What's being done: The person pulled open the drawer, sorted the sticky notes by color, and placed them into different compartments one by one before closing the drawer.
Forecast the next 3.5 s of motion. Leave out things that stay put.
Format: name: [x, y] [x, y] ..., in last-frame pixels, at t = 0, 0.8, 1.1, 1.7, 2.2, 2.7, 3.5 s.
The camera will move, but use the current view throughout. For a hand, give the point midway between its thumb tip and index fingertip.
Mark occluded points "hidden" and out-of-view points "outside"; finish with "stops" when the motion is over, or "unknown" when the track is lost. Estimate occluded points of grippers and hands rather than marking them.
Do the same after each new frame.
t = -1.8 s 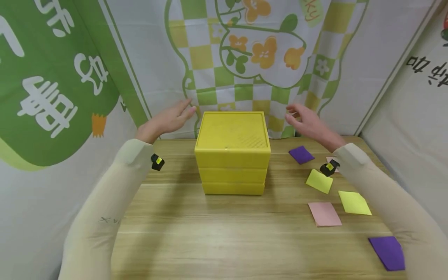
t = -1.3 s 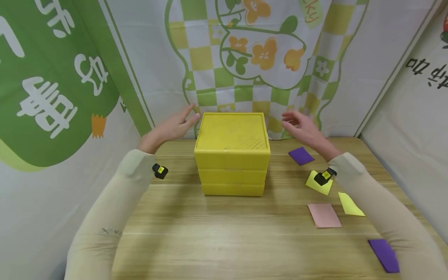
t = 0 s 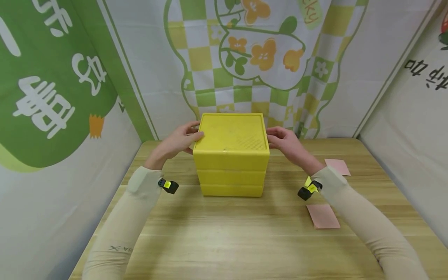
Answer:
yellow plastic drawer: hidden [268, 140] [269, 142] [276, 141] [281, 141] [284, 142] [286, 143]
right hand: [257, 134] [260, 134] [262, 135] [274, 134] [282, 134] [292, 134] [293, 136]

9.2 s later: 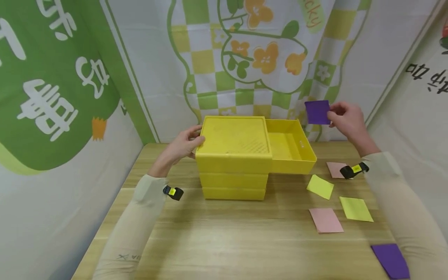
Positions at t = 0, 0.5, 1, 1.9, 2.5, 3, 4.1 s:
purple sticky note: [318, 112] [311, 107] [297, 112] [283, 124] [276, 133] [275, 142] [275, 142]
right hand: [320, 112] [313, 107] [299, 111] [283, 121] [275, 127] [280, 122] [303, 155]

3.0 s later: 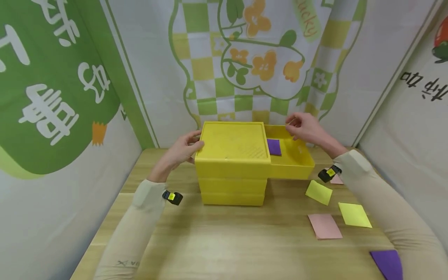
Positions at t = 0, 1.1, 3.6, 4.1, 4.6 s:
purple sticky note: [388, 264] [388, 264] hidden [391, 266] [381, 252]
right hand: [279, 127] [301, 160] unknown

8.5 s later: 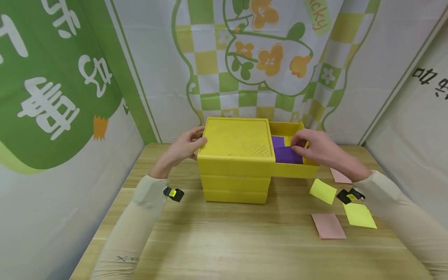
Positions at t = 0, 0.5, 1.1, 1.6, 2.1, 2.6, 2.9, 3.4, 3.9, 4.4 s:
yellow plastic drawer: [292, 150] [292, 150] [292, 150] [293, 150] [293, 150] [292, 149] [290, 149] [286, 148] [282, 148] [278, 148]
right hand: [285, 148] [296, 134] [306, 132] [300, 139] [300, 141] [299, 141] [297, 140] [288, 140] [279, 141] [272, 140]

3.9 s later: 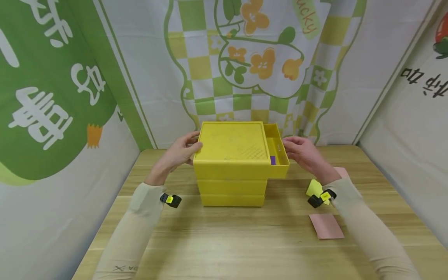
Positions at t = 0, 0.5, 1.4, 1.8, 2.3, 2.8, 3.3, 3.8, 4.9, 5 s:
right hand: [274, 143] [267, 143] [259, 142] [259, 144] [259, 152] [258, 157] [258, 158] [259, 159] [277, 159] [279, 159]

